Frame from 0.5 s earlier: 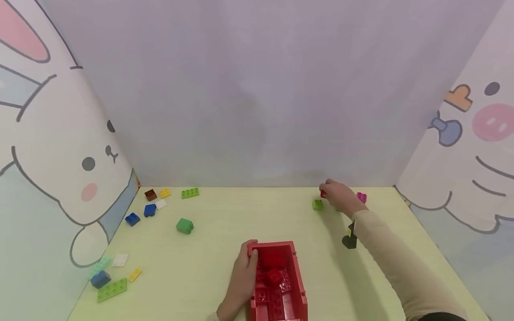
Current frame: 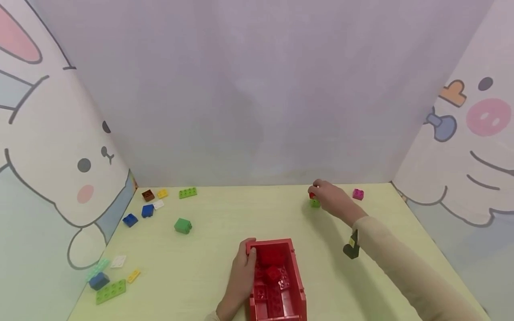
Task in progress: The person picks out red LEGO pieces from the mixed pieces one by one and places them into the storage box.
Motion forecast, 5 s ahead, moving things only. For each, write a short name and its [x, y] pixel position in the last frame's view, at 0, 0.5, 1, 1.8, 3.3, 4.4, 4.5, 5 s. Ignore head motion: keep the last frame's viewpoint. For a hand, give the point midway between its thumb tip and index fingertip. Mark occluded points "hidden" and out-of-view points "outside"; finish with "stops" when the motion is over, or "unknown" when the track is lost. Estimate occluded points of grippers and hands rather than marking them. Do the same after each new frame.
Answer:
small red LEGO brick: [312, 194] [305, 196] [302, 204] [300, 214] [285, 238] hidden hidden hidden
right hand: [317, 197] [308, 201] [306, 208] [305, 214] [292, 236] [279, 266] stops

